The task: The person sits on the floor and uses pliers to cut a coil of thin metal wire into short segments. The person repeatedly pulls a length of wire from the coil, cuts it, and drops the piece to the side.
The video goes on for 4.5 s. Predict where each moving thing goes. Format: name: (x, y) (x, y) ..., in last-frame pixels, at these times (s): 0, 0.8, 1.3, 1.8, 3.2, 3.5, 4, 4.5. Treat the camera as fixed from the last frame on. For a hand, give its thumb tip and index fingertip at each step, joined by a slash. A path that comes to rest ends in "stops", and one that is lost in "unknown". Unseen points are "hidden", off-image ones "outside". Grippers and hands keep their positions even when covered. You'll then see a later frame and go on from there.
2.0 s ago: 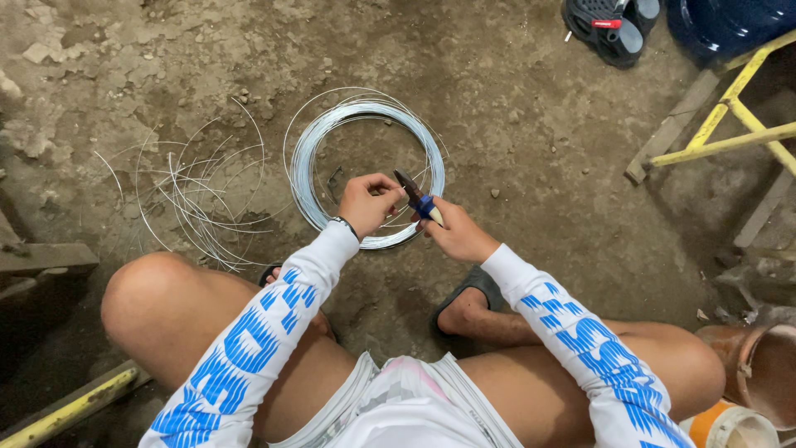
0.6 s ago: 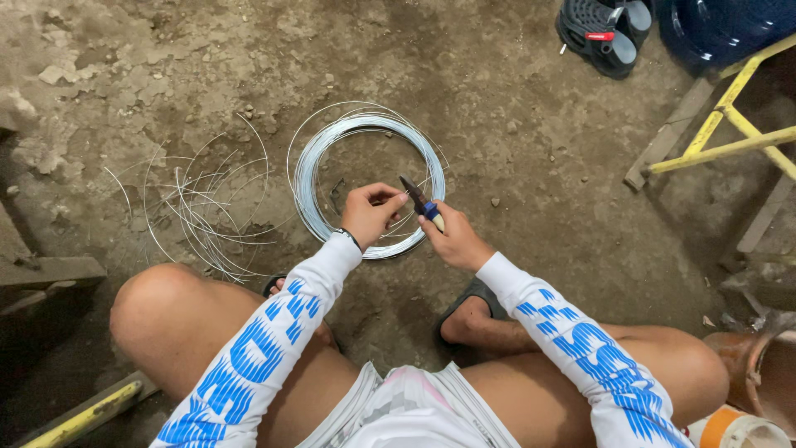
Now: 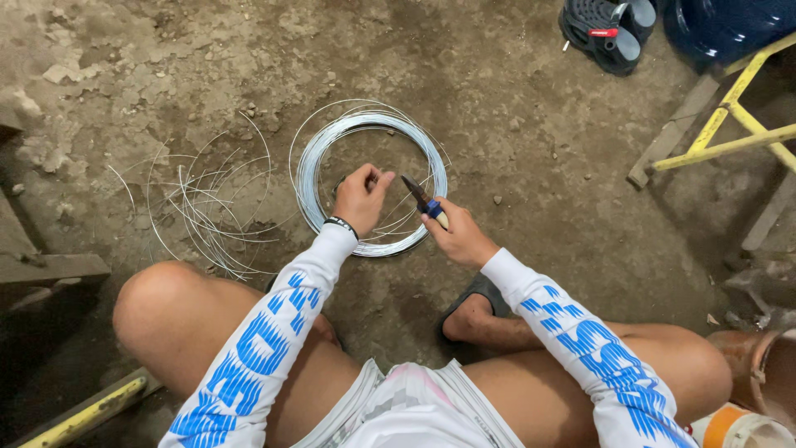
blue-handled pliers: (425, 203) (417, 215) (398, 214) (389, 212) (412, 303) stops
length of thin metal wire: (388, 174) (411, 204) (416, 182) (417, 170) (383, 156) (377, 157) (378, 161) (389, 171)
left hand: (390, 175)/(378, 184) (408, 202)/(409, 207) (400, 200)/(400, 204) (408, 199)/(407, 203) (371, 166)/(368, 171) (370, 165)/(367, 170) (370, 168)/(370, 175) (382, 177)/(380, 177)
right hand: (423, 218)/(427, 216) (415, 232)/(426, 221) (418, 233)/(433, 217) (416, 234)/(429, 222) (421, 304)/(416, 286) (412, 235)/(416, 217) (404, 234)/(400, 226) outside

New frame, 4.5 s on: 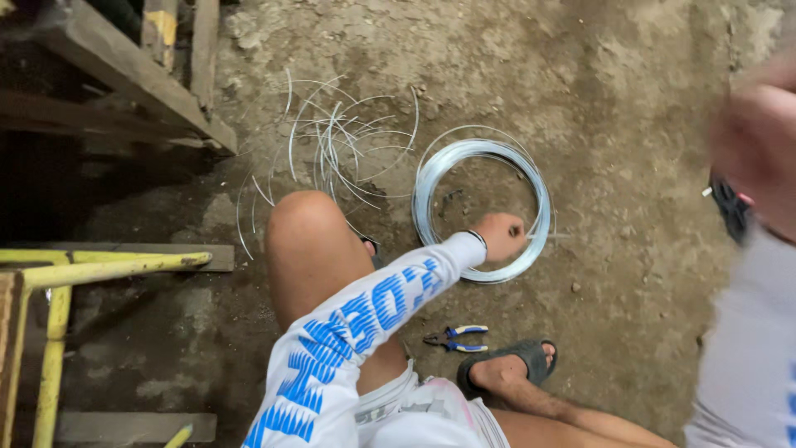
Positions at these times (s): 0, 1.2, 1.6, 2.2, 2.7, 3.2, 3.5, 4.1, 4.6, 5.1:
length of thin metal wire: (535, 235) (542, 216) (566, 206) (577, 197) (511, 267) (510, 276) (522, 264) (677, 283) (676, 270) (536, 229)
left hand: (526, 236)/(522, 234) (541, 218)/(535, 215) (560, 202)/(551, 204) (573, 190)/(562, 193) (535, 173)/(518, 162) (505, 248)/(509, 235) (494, 267)/(496, 263) (467, 199)/(482, 183) (474, 189)/(469, 186) (536, 182)/(547, 193)
right hand: (682, 83)/(679, 87) (594, 220)/(589, 202) (568, 265)/(563, 256) (488, 284)/(482, 283) (492, 279)/(485, 278) (514, 273)/(509, 273) (535, 259)/(529, 257) (696, 282)/(674, 274) (669, 270)/(650, 265) (525, 259)/(518, 248)

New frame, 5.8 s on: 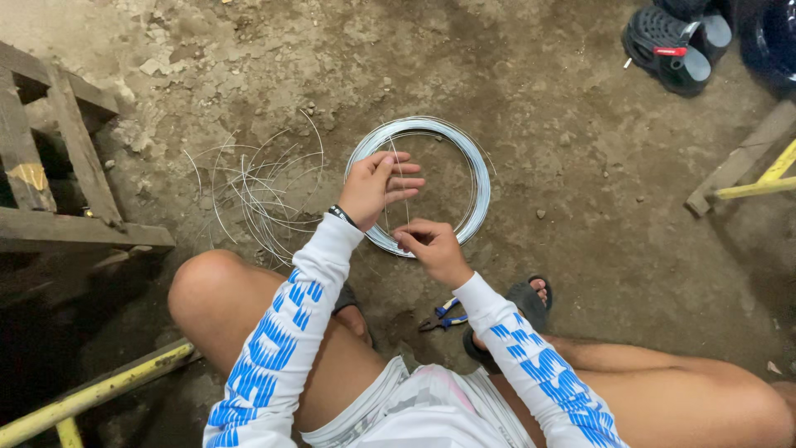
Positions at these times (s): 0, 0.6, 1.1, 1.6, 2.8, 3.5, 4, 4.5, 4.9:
length of thin metal wire: (403, 193) (414, 199) (404, 202) (401, 191) (390, 196) (439, 180) (443, 187) (431, 175) (441, 184)
left hand: (387, 156)/(407, 157) (402, 176)/(410, 179) (400, 181)/(399, 181) (391, 167)/(392, 165) (384, 152)/(386, 154) (430, 166)/(431, 165) (437, 169)/(437, 168) (420, 155)/(423, 155) (430, 163)/(432, 162)
right hand: (398, 237)/(394, 238) (410, 227)/(404, 229) (416, 219)/(408, 218) (397, 233)/(394, 234) (378, 280)/(379, 275) (458, 199)/(452, 191) (453, 205)/(449, 202) (448, 210)/(444, 207) (453, 201)/(445, 197)

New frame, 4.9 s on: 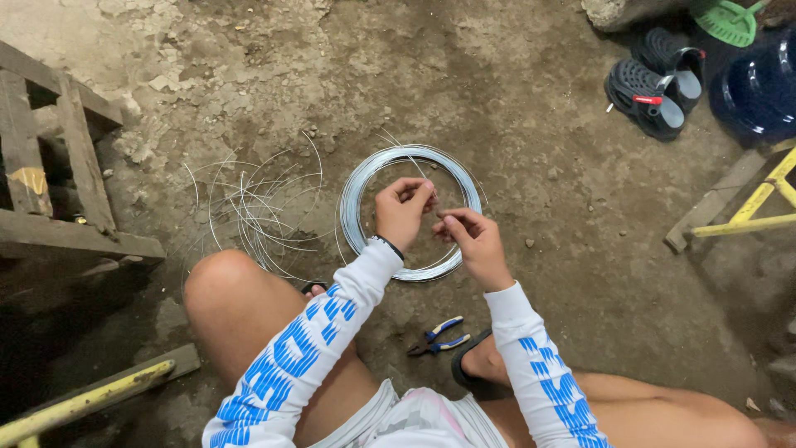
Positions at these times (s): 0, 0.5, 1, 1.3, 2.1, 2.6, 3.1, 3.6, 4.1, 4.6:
length of thin metal wire: (437, 205) (432, 203) (426, 197) (427, 195) (450, 191) (462, 204) (452, 208) (451, 207) (447, 206) (444, 204)
left hand: (427, 185)/(428, 185) (420, 177)/(421, 182) (399, 160)/(408, 163) (395, 159)/(398, 156) (420, 174)/(407, 164) (446, 199)/(434, 180) (445, 202)/(443, 197) (437, 197)/(435, 193) (433, 197)/(432, 196) (429, 192)/(418, 181)
right hand: (448, 222)/(440, 218) (443, 224)/(440, 222) (444, 225)/(440, 221) (450, 224)/(446, 222) (480, 208)/(469, 205) (467, 211)/(463, 210) (459, 215)/(457, 212) (458, 213)/(458, 209) (452, 213)/(454, 210) (450, 214)/(453, 211)

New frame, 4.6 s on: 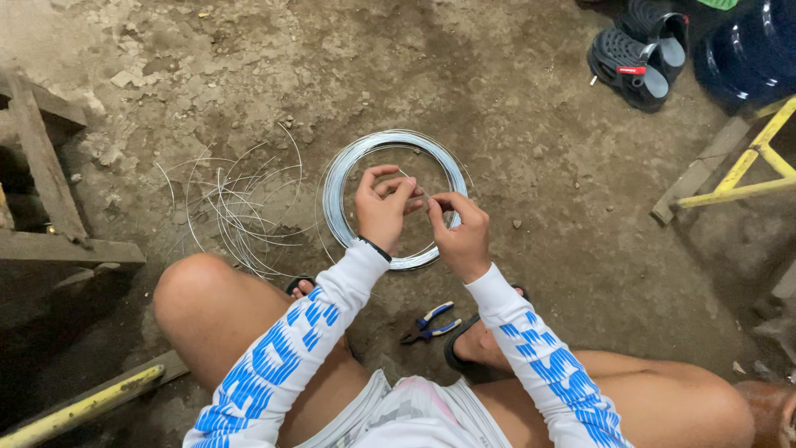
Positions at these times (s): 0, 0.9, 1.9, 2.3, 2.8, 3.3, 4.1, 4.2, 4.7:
length of thin metal wire: (425, 193) (421, 197) (421, 204) (422, 202) (423, 200) (405, 196) (418, 191) (420, 192) (412, 203)
left hand: (409, 181)/(398, 170) (407, 180)/(397, 169) (412, 183)/(408, 169) (412, 182)/(406, 165) (412, 183)/(407, 166) (378, 156)/(370, 141) (384, 165)/(385, 163) (412, 191)/(412, 192) (408, 186)/(408, 191)
right hand: (432, 203)/(434, 199) (429, 207)/(427, 201) (429, 215)/(424, 213) (427, 212)/(424, 212) (428, 209)/(424, 211) (417, 224)/(412, 225) (425, 216)/(420, 219) (427, 213)/(422, 217) (420, 218)/(414, 218)

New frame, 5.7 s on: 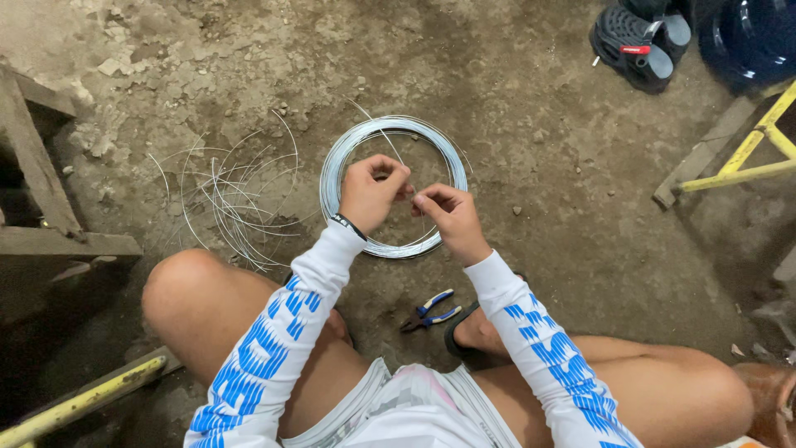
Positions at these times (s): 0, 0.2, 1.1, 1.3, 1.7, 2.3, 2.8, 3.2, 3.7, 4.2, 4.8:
blue-handled pliers: (429, 315) (429, 315) (429, 315) (429, 315) (429, 315) (429, 315) (429, 315) (440, 314) (448, 313) (423, 279) (423, 302)
length of thin metal wire: (410, 189) (405, 187) (442, 183) (441, 183) (440, 185) (432, 201) (438, 208) (449, 213) (453, 212) (454, 213) (448, 217)
left hand: (404, 170)/(404, 174) (387, 152)/(391, 158) (431, 203)/(426, 199) (432, 201)/(429, 201) (430, 199)/(429, 202) (425, 207)/(420, 209) (439, 216)/(430, 215) (454, 323)/(467, 309) (440, 337)/(444, 299) (430, 291)/(409, 268) (412, 316)/(407, 303)
right hand: (419, 200)/(414, 201) (415, 206)/(410, 209) (447, 184)/(441, 183) (445, 186)/(438, 184) (447, 187)/(438, 185) (447, 201)/(444, 187) (449, 217)/(443, 212) (458, 212)/(458, 209) (459, 210)/(457, 208) (464, 212)/(461, 208) (456, 214)/(455, 210)

